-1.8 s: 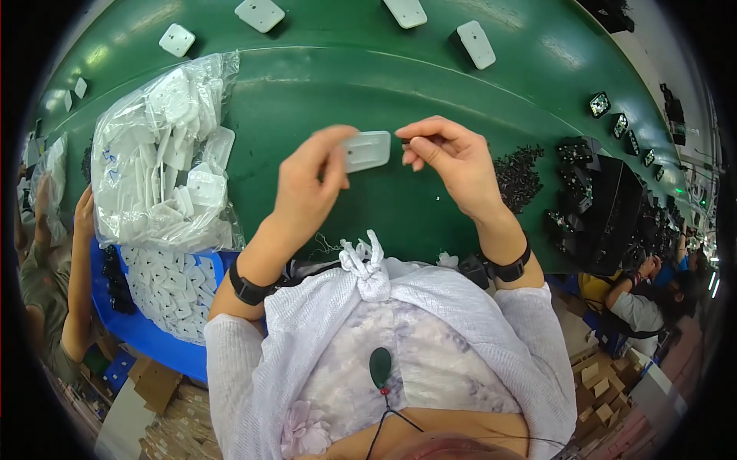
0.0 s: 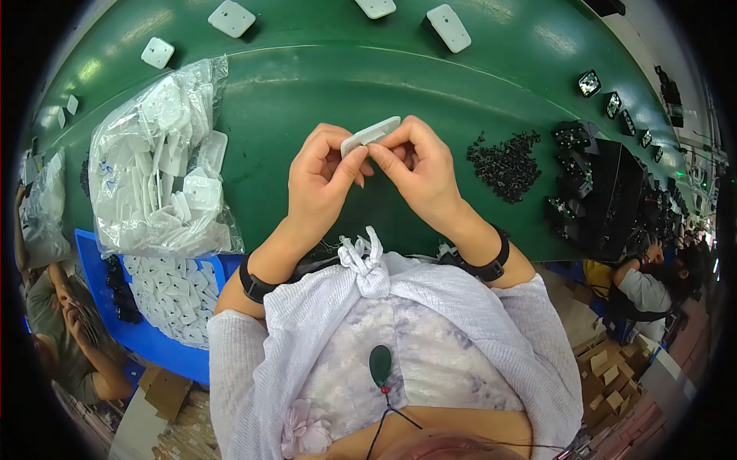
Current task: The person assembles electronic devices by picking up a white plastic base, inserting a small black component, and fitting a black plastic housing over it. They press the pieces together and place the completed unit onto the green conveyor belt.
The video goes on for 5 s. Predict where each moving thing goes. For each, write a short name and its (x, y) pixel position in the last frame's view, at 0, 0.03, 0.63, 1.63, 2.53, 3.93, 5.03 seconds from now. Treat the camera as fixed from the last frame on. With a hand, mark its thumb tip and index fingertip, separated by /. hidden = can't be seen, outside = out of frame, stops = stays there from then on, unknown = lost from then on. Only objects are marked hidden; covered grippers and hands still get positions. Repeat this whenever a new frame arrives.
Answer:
white plastic base: (371, 135) (370, 136) (380, 148) (334, 118) (371, 140) (424, 107) (470, 26)
small black component: hidden hidden (374, 148) (336, 111) hidden hidden hidden
black plastic housing: (570, 136) (570, 136) (570, 136) (485, 83) (377, 123) (405, 91) (460, 32)
left hand: (360, 150)/(359, 152) (360, 151)/(359, 153) (365, 144)/(376, 136) (341, 139)/(324, 93) (332, 143)/(356, 109) (394, 129)/(396, 116) (163, 163)/(155, 159)
right hand: (373, 151)/(384, 143) (375, 151)/(387, 143) (385, 149)/(404, 141) (485, 111)/(498, 73) (395, 137)/(381, 111) (425, 100)/(423, 72) (505, 68)/(504, 54)

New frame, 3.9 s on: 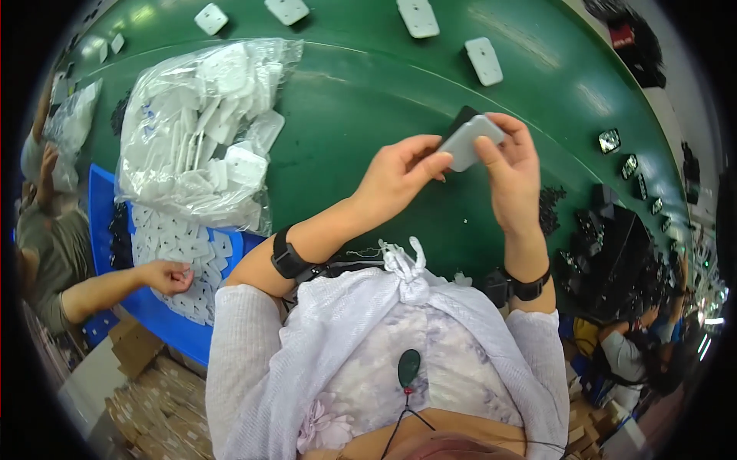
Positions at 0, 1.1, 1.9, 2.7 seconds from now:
white plastic base: (471, 143) (529, 79) stops
black plastic housing: (459, 124) (519, 82) stops
white plastic base: hidden (209, 113) (435, 169) (436, 148)
small black component: hidden hidden (458, 173) (439, 153)
left hand: (446, 157)/(448, 145) (205, 127)/(197, 120) (425, 170)/(436, 159) (425, 154)/(432, 140)
right hand: (480, 138)/(483, 112) (549, 124)/(551, 110) (460, 183)/(462, 172) (447, 162)/(450, 162)

